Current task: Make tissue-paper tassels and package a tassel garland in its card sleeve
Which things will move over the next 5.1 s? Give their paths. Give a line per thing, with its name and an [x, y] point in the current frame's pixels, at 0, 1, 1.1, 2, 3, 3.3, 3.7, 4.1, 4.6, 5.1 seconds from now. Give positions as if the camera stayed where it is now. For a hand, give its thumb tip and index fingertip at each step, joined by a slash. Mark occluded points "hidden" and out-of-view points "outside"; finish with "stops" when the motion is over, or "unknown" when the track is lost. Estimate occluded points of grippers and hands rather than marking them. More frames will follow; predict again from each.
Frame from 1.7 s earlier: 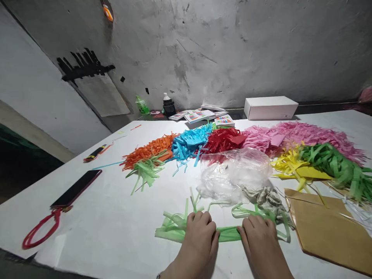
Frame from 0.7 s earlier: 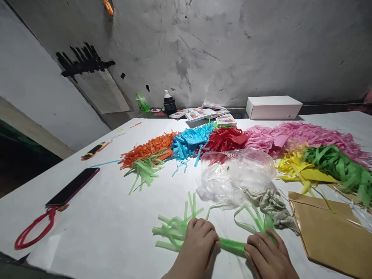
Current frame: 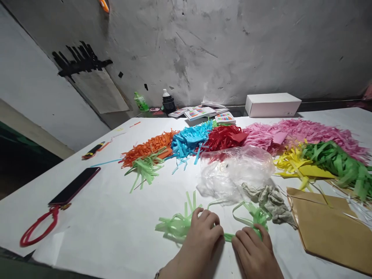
light green tissue tassel: [227, 236] [228, 247] [230, 251] [230, 244] [220, 218] [221, 219] [223, 220] [225, 221] [223, 226] [227, 238]
left hand: [219, 232]/[221, 239] [216, 238]/[217, 248] [216, 243]/[219, 249] [227, 249]/[226, 258] [229, 199]/[223, 201] [222, 174]/[222, 178] [220, 163]/[220, 165] [236, 191]/[228, 191] [234, 198]/[227, 196] [236, 211]/[231, 209]
right hand: [239, 243]/[232, 244] [251, 250]/[237, 253] [261, 260]/[244, 254] [241, 250]/[233, 253] [226, 202]/[220, 188] unknown

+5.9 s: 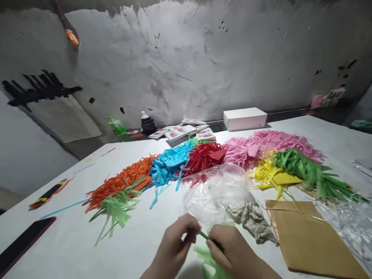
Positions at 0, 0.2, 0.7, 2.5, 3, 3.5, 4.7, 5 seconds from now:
light green tissue tassel: [213, 257] [208, 254] [187, 233] stops
folded stack of yellow fringed tissue: [273, 174] [273, 174] [274, 174] [207, 275] outside outside outside outside
left hand: [195, 231]/[200, 238] [192, 231]/[200, 241] [250, 197]/[256, 200] [193, 245]/[199, 236] outside/[213, 254] outside/[218, 265] outside/[216, 265] outside/[216, 273]
right hand: [210, 240]/[213, 252] [205, 246]/[207, 254] [274, 179]/[274, 173] [245, 212]/[251, 221] outside outside outside outside

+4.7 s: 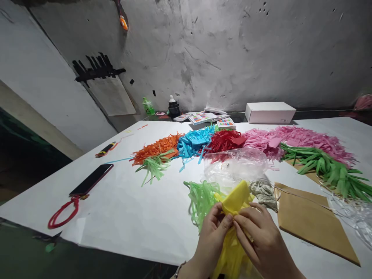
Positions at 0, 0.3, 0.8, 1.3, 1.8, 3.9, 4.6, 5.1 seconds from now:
folded stack of yellow fringed tissue: [234, 223] [236, 225] [236, 230] [236, 229] [239, 229] [269, 164] [295, 135] [296, 158]
yellow fringed tissue sheets: hidden hidden hidden hidden hidden hidden [295, 187] [305, 190]
left hand: [233, 214]/[233, 207] [234, 218]/[233, 211] [233, 216]/[233, 212] [234, 214]/[233, 211] [237, 217]/[236, 213] [268, 135]/[257, 133] [301, 119]/[298, 115] [307, 167]/[306, 163]
right hand: [240, 222]/[232, 222] [238, 220]/[238, 228] [235, 226]/[237, 227] [240, 235]/[238, 231] [241, 225]/[242, 234] unknown

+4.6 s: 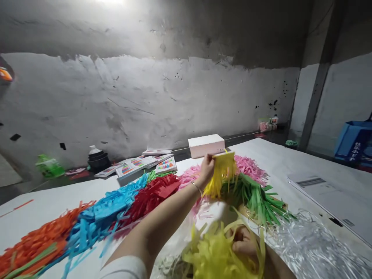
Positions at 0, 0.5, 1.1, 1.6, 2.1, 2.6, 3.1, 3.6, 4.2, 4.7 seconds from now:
folded stack of yellow fringed tissue: [221, 170] [227, 197] stops
yellow fringed tissue sheets: [220, 254] [220, 270] hidden hidden hidden hidden hidden outside hidden hidden
left hand: [217, 157]/[216, 153] [221, 221]/[223, 212] unknown
right hand: [223, 248]/[224, 245] [233, 233]/[238, 234] outside unknown

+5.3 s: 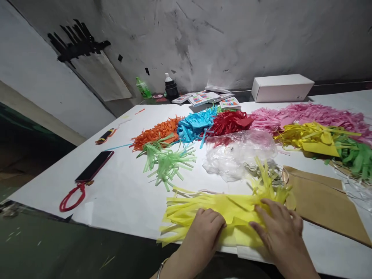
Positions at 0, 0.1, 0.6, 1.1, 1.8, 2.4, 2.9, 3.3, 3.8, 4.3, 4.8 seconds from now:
yellow fringed tissue sheets: [234, 215] [237, 215] [234, 216] [233, 239] stops
rolled yellow tissue tassel: hidden hidden hidden [234, 205] [232, 206] [230, 209] [232, 208] [234, 213] [232, 210] [230, 208] [236, 212]
left hand: [220, 225]/[226, 230] [220, 224]/[225, 230] [219, 222]/[223, 227] [218, 198]/[218, 204] [225, 212]/[229, 214] [215, 210]/[216, 215] [224, 217]/[228, 214] [223, 216]/[224, 223] [219, 211]/[220, 213] [227, 214]/[226, 220] [224, 212]/[224, 217]
right hand: [254, 219]/[256, 209] [277, 209]/[278, 206] [254, 217]/[243, 213] [249, 195]/[254, 207] [241, 216]/[235, 216] [244, 202]/[246, 213] [239, 213]/[237, 219] [254, 220]/[244, 223] [247, 211]/[241, 214] [237, 214]/[235, 225] [252, 219]/[247, 225]

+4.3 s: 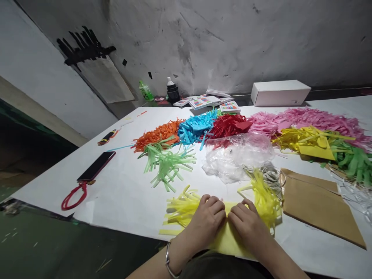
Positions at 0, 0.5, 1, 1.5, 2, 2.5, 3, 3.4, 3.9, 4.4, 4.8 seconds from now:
rolled yellow tissue tassel: [228, 208] [234, 212] [234, 208] [285, 146] [251, 178] [251, 183] [251, 181] [244, 187] [242, 185] [249, 188] [247, 186]
clear plastic bag: [239, 157] [239, 157] [239, 157] [239, 157] [239, 157] [239, 157] [239, 157] [239, 157] [241, 155] [247, 161] [249, 160]
left hand: [225, 214]/[224, 220] [223, 212]/[223, 217] [228, 213]/[226, 218] [233, 225]/[238, 211] [257, 175]/[248, 182] [259, 178]/[251, 187] [256, 171]/[249, 177] [246, 177]/[245, 182] [239, 176]/[240, 164] [230, 161]/[236, 162] [234, 157]/[236, 158]
right hand: [235, 214]/[233, 225] [250, 219]/[244, 225] [239, 215]/[235, 224] [295, 154]/[289, 151] [258, 174]/[254, 173] [259, 180]/[252, 174] [254, 177]/[251, 171] [249, 180]/[243, 175] [248, 175]/[245, 181] [248, 164]/[246, 175] [247, 165]/[245, 175]

